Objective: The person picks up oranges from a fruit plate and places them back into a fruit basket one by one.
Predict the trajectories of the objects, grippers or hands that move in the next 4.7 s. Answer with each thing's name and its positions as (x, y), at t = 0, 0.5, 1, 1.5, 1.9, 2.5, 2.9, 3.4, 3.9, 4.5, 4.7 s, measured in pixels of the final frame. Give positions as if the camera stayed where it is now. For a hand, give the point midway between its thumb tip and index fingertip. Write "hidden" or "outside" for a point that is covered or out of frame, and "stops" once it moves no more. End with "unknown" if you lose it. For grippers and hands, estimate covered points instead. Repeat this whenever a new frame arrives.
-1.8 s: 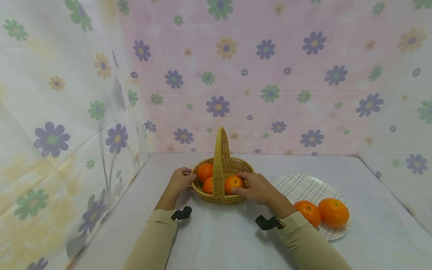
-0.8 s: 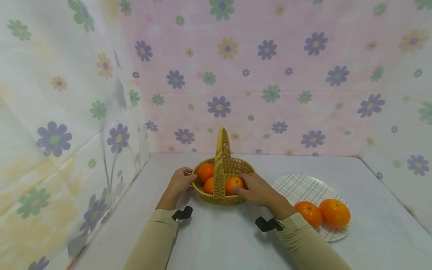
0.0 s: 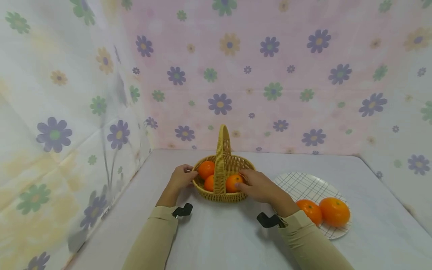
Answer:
right hand: (232, 178) (233, 178) (245, 176) (269, 181) (289, 186) (319, 190) (329, 191) (324, 200) (322, 205) (323, 202) (325, 201)

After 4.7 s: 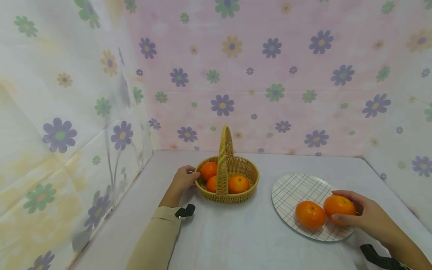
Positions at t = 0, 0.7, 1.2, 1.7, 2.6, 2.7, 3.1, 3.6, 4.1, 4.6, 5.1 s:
orange: (340, 209) (329, 183) (307, 168) (287, 159) (268, 161) (267, 160) (262, 161) (254, 166) (250, 167) (247, 166) (244, 167)
right hand: (328, 202) (316, 179) (295, 164) (275, 155) (258, 157) (258, 156) (254, 157) (248, 161) (245, 165) (244, 165) (241, 164)

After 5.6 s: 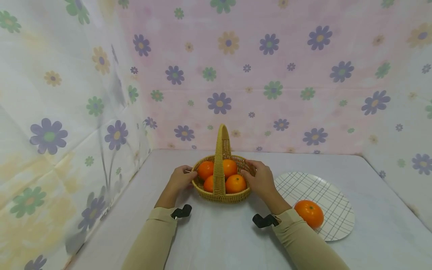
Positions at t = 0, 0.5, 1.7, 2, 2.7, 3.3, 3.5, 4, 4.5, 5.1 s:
orange: (308, 214) (308, 214) (308, 214) (308, 214) (308, 214) (308, 214) (308, 214) (303, 202) (288, 186) (270, 174)
right hand: (239, 166) (238, 167) (250, 173) (259, 179) (286, 198) (293, 208) (294, 210) (291, 200) (277, 184) (260, 172)

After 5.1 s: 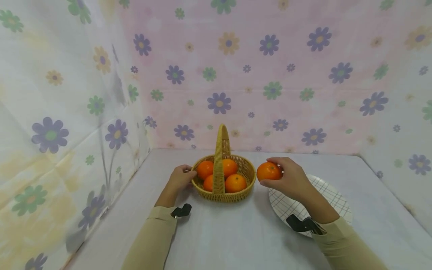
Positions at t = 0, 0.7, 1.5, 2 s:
orange: (269, 173) (254, 164) (244, 165) (244, 166)
right hand: (259, 171) (245, 161) (238, 162) (238, 162)

